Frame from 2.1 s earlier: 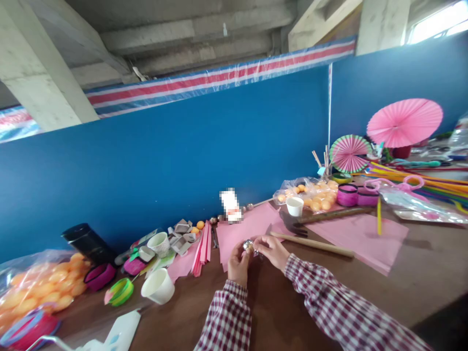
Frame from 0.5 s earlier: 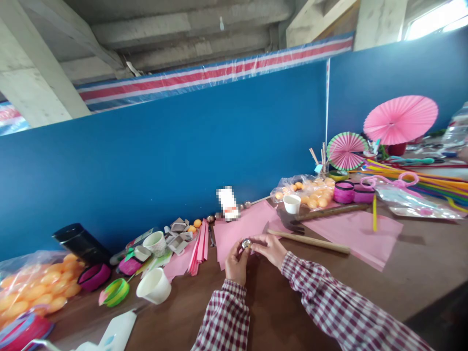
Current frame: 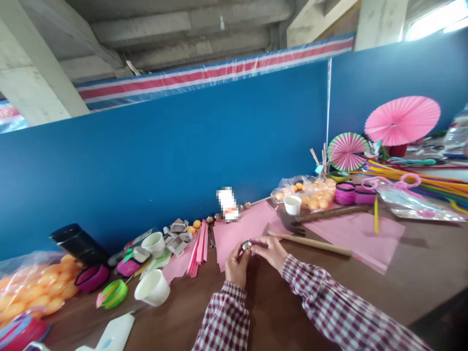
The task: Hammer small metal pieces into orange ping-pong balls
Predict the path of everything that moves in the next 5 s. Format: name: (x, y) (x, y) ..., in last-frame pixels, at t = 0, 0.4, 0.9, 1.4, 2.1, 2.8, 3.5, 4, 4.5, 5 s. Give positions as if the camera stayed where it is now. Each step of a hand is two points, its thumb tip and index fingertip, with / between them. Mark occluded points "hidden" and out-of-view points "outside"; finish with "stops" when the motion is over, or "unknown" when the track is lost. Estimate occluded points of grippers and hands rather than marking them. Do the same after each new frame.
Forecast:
left hand: (249, 250)/(245, 240) (249, 250)/(245, 240) (245, 247)/(243, 242) (239, 245)/(236, 241) (239, 246)/(237, 241) (239, 244)/(242, 244) (245, 247)/(241, 240) stops
right hand: (251, 249)/(248, 240) (251, 247)/(249, 241) (250, 248)/(247, 242) (262, 242)/(259, 242) (264, 245)/(261, 245) (253, 244)/(254, 248) stops

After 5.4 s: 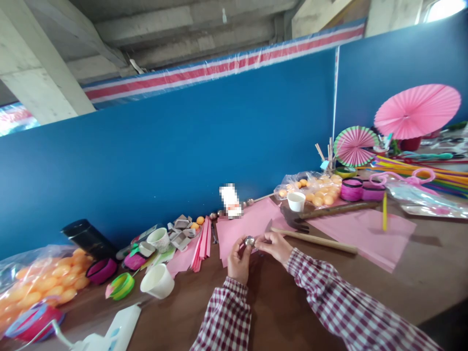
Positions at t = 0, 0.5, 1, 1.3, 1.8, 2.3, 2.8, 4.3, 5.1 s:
small hammer with light wooden handle: (309, 238) (309, 238) (309, 238) (309, 238) (309, 238) (311, 242) (292, 231) (293, 236) (292, 236)
left hand: (251, 246)/(246, 236) (252, 247)/(247, 237) (253, 247)/(249, 238) (248, 244)/(246, 237) (245, 242)/(244, 237) (239, 241)/(240, 237) stops
right hand: (255, 245)/(256, 245) (256, 246)/(252, 239) (255, 247)/(253, 239) (254, 243)/(252, 237) (267, 232)/(264, 227) (293, 230)/(285, 232) (280, 230)/(269, 218) (277, 232)/(267, 219) (274, 234)/(266, 221)

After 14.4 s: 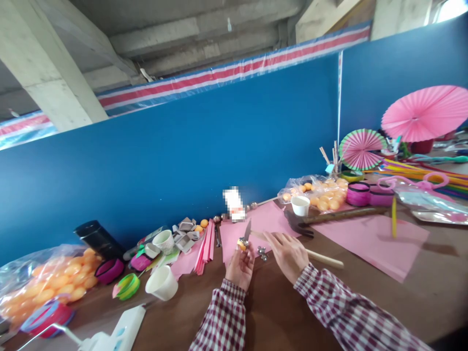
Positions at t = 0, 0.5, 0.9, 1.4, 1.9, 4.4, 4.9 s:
small hammer with light wooden handle: (292, 248) (293, 244) (292, 247) (293, 245) (293, 245) (312, 253) (312, 253)

